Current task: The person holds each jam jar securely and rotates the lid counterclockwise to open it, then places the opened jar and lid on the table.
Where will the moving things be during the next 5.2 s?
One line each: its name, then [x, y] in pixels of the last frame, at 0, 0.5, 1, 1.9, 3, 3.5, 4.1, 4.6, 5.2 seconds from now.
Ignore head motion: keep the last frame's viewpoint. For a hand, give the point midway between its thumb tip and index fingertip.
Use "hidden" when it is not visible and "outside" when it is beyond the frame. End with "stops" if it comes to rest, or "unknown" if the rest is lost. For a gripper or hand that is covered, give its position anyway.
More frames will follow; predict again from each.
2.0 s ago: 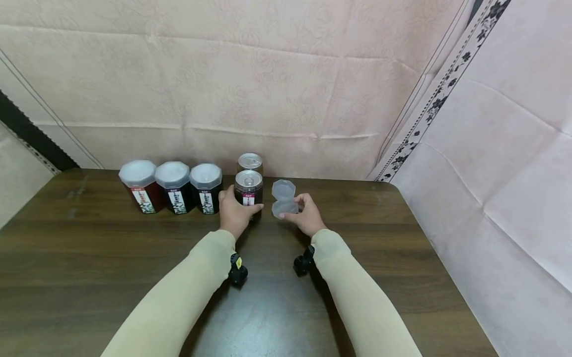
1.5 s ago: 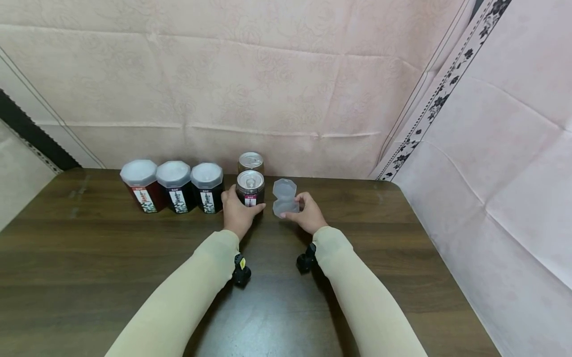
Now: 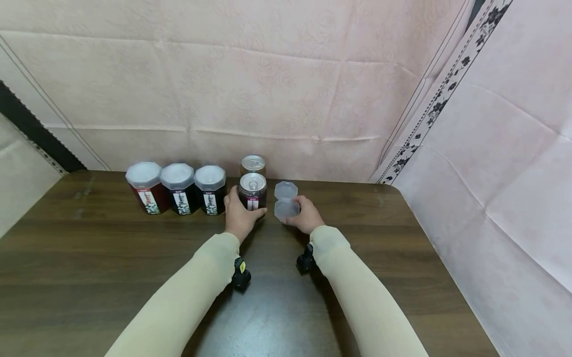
left hand: [249, 196] [244, 202] [242, 208] [229, 212] [195, 206] [167, 205] [146, 204] [135, 205] [134, 203]
right hand: [286, 210] [289, 207] [290, 208] [291, 210] [283, 210] [272, 207] [260, 204] [253, 204] [238, 206]

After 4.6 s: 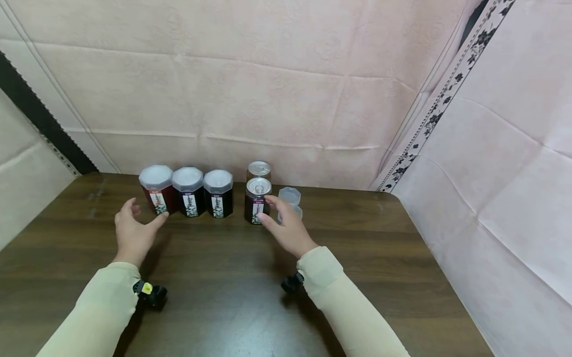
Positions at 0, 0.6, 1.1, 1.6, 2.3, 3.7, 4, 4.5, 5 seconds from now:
left hand: [147, 205] [146, 203] [141, 201] [147, 198] [155, 192] [160, 188] stops
right hand: [260, 206] [246, 207] unknown

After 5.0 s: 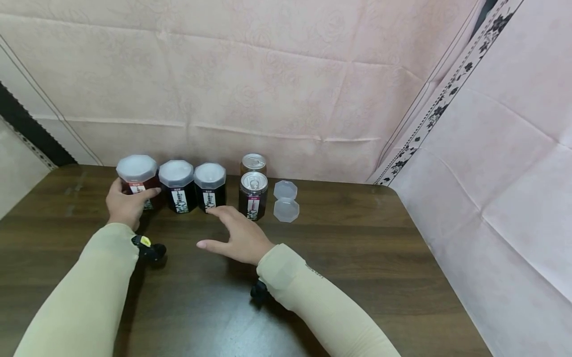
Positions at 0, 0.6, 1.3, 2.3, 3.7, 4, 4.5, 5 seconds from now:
red jam jar: [142, 186] [127, 186] [126, 195] [152, 200] [197, 213] [205, 214] [220, 214] [228, 216]
translucent octagonal plastic lid: [137, 167] [121, 165] [122, 175] [154, 185] [206, 204] [216, 206] [231, 207] [241, 209]
left hand: [142, 181] [125, 179] [125, 187] [150, 199] [196, 214] [204, 215] [217, 214] [225, 218]

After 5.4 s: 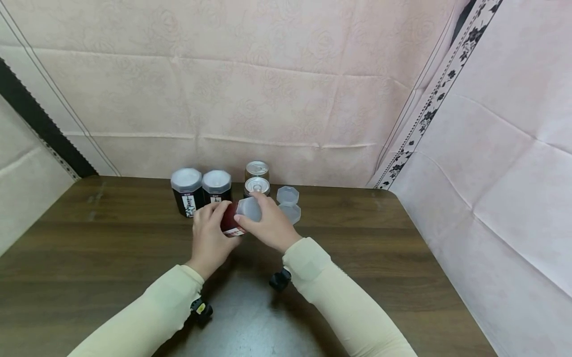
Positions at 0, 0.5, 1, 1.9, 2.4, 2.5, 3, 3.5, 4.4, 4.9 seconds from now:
red jam jar: [238, 217] [244, 219] [247, 221] [249, 227] [250, 228] stops
translucent octagonal plastic lid: [249, 210] [255, 212] [256, 213] [260, 219] [262, 221] [262, 221] [262, 223] [264, 225] [275, 223] [283, 220]
left hand: [236, 219] [242, 220] [246, 224] [249, 231] stops
right hand: [242, 204] [247, 205] [248, 209] [251, 216] [251, 218] [252, 218] [252, 220] [253, 224] [263, 222] [271, 221]

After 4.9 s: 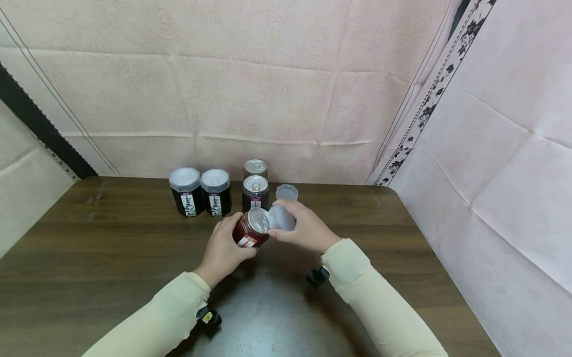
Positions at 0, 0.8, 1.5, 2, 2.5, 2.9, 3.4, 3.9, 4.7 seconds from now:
red jam jar: [251, 229] [252, 224] [256, 222] [255, 220] [255, 218] stops
translucent octagonal plastic lid: [282, 218] [288, 220] [291, 221] [293, 222] [294, 222] [296, 221] [297, 220] [298, 224] [300, 227]
left hand: [250, 231] [250, 228] [253, 226] [253, 223] [254, 221] stops
right hand: [269, 219] [277, 221] [281, 221] [284, 222] [284, 222] [287, 220] [289, 220] [291, 222] [296, 224]

